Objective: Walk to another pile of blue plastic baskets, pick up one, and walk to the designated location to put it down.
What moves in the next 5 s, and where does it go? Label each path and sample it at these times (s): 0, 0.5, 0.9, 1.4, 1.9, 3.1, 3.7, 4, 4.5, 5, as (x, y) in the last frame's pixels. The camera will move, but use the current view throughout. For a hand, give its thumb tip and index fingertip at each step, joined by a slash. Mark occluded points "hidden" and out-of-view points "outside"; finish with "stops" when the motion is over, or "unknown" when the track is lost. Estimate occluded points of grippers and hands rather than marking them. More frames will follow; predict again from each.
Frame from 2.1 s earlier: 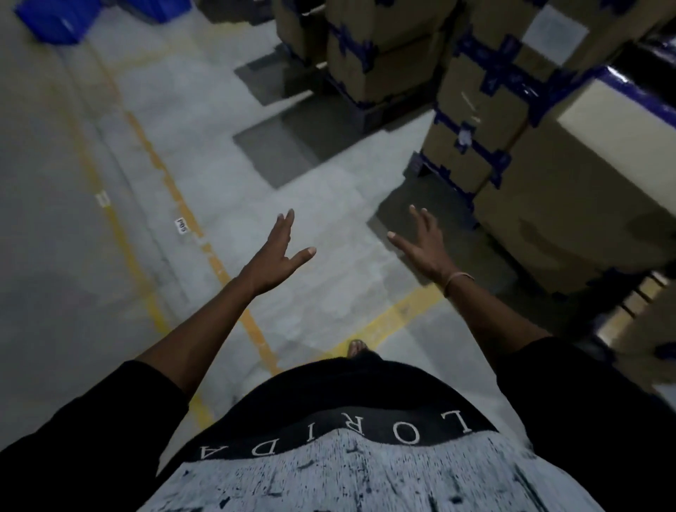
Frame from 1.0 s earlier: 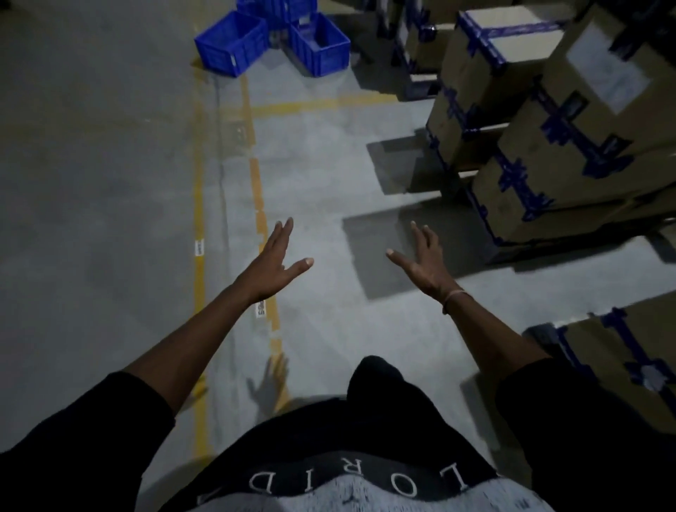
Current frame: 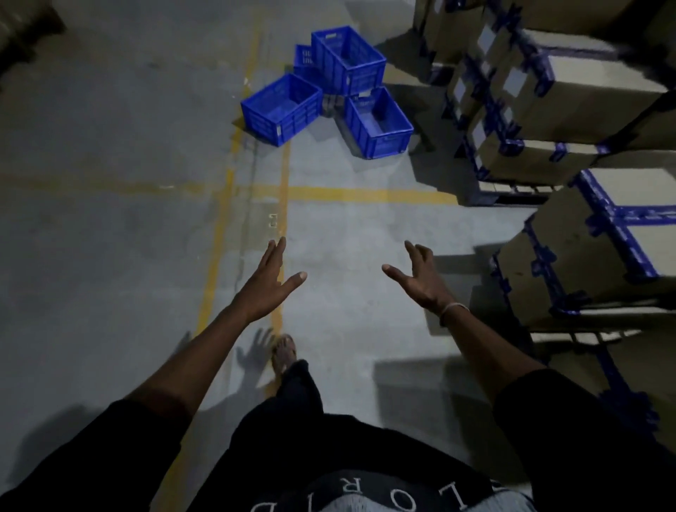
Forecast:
blue plastic basket with lattice bottom: (348, 60) (348, 60) (348, 60) (348, 60) (348, 60) (348, 60) (347, 61) (347, 64) (358, 45) (375, 3)
left hand: (306, 274)/(283, 236) (274, 135)/(262, 114) (284, 67)/(272, 54) (306, 11)/(295, 4) outside (339, 14)/(340, 7) (339, 34)/(340, 26) (334, 35)/(339, 31) (340, 14)/(349, 11) outside
right hand: (385, 265)/(406, 244) (341, 141)/(364, 138) (342, 75)/(362, 79) (349, 18)/(367, 23) outside (359, 17)/(372, 26) (361, 64)/(374, 63) (364, 71)/(375, 65) (378, 50)/(389, 45) (397, 5)/outside

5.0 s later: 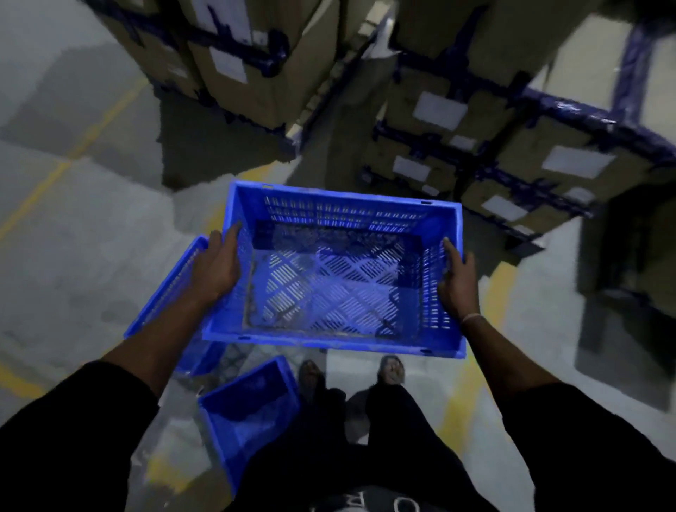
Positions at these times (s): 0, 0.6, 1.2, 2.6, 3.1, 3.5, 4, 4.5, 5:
blue plastic basket with lattice bottom: (340, 270) (528, 350) outside outside outside outside outside outside outside
left hand: (233, 260)/(236, 226) (441, 277)/(463, 245) outside outside outside outside outside outside outside
right hand: (450, 276)/(448, 242) (669, 458)/outside outside outside outside outside outside outside outside

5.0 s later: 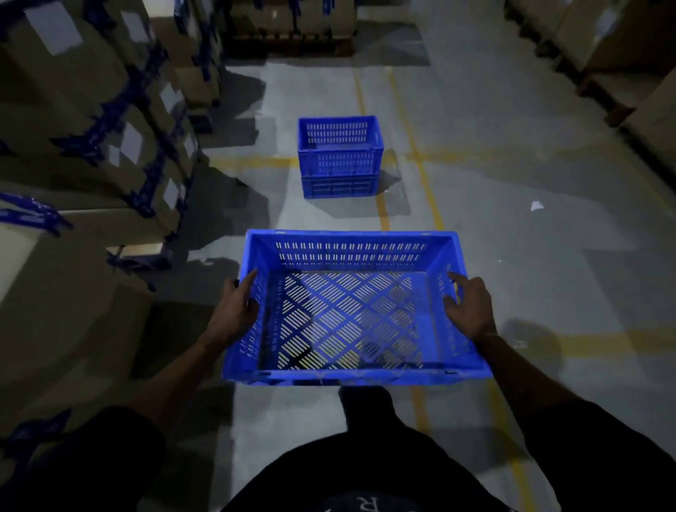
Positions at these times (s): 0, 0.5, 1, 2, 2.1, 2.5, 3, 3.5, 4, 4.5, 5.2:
blue plastic basket with lattice bottom: (354, 306) (354, 192) (341, 136) (341, 104) (340, 104) (340, 108) stops
left hand: (254, 304)/(252, 271) (277, 187)/(274, 163) (281, 129)/(279, 110) (301, 97)/(298, 84) (303, 97)/(299, 85) (311, 93)/(308, 94) (307, 108)/(298, 99) (317, 111)/(306, 102) (317, 111)/(308, 101) (323, 78)/(308, 75) (317, 60)/(290, 47)
right hand: (448, 301)/(452, 280) (428, 182)/(428, 166) (403, 126)/(400, 115) (386, 96)/(387, 82) (384, 97)/(385, 85) (381, 101)/(381, 87) (376, 110)/(381, 91) (371, 112)/(380, 96) (368, 107)/(379, 93) (358, 85)/(370, 81) (336, 44)/(336, 37)

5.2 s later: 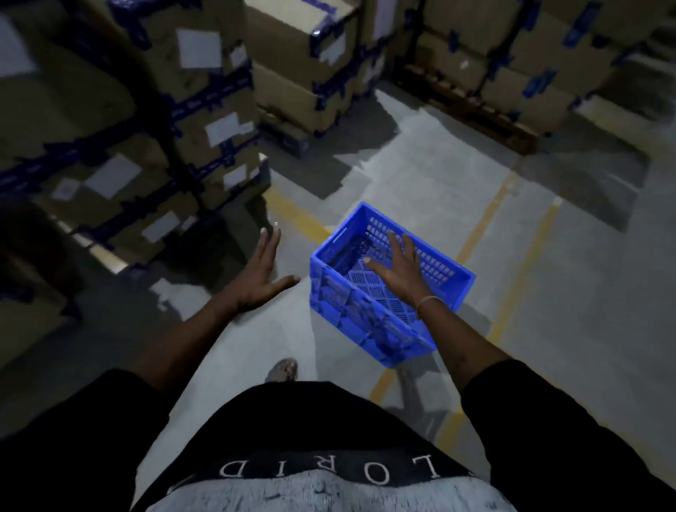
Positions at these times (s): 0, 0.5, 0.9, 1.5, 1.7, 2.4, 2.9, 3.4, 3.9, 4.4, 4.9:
left hand: (299, 277)/(278, 229) (205, 394)/(144, 359) outside outside outside unknown
right hand: (365, 260)/(392, 234) (269, 327)/(280, 279) (132, 458)/(141, 387) outside outside unknown

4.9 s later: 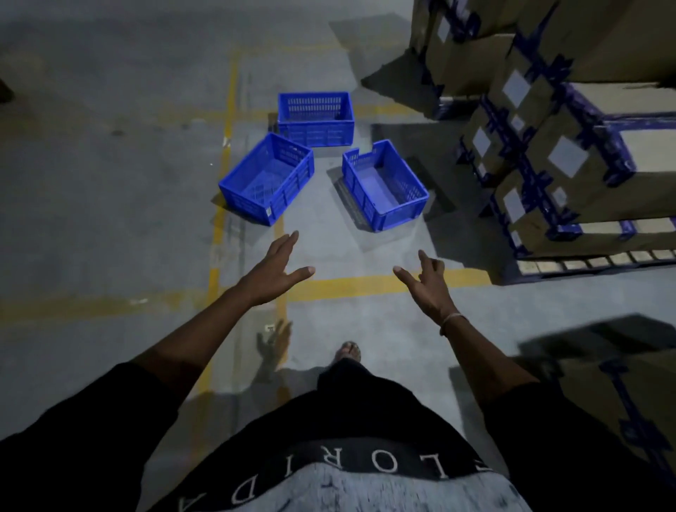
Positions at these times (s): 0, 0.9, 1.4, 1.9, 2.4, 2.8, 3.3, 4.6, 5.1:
blue plastic basket with solid bottom: (384, 186) (384, 186) (384, 186) (384, 186) (384, 186) (383, 186) (383, 187) (403, 130) (399, 180)
left hand: (314, 270)/(297, 232) (337, 96)/(339, 79) (356, 74)/(363, 64) (370, 81)/(379, 77) (368, 134)/(377, 129) (368, 158)/(378, 148) (369, 155)/(380, 146) (409, 73)/(438, 69) (436, 118)/(472, 119)
right hand: (395, 267)/(418, 253) (390, 105)/(411, 108) (396, 92)/(415, 105) (401, 104)/(415, 116) (391, 168)/(405, 180) (395, 193)/(409, 200) (401, 201)/(410, 200) (387, 150)/(406, 156) (353, 202)/(368, 216)

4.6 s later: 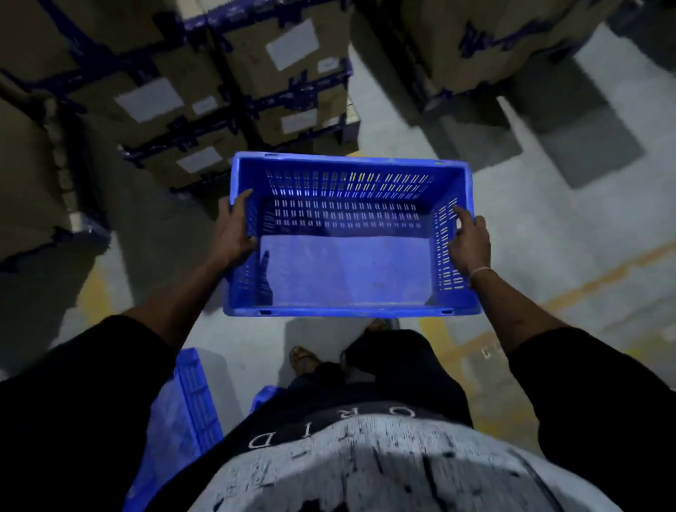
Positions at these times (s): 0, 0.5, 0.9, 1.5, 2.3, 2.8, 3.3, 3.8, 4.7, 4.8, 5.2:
blue plastic basket with solid bottom: (352, 236) (472, 219) (560, 183) (671, 128) outside outside outside outside outside outside outside
left hand: (254, 242)/(250, 194) (396, 177)/(407, 125) (506, 109)/(530, 62) (647, 35)/outside outside outside outside outside outside outside outside
right hand: (460, 237)/(457, 211) (593, 253)/(600, 231) outside outside outside outside outside outside outside outside outside

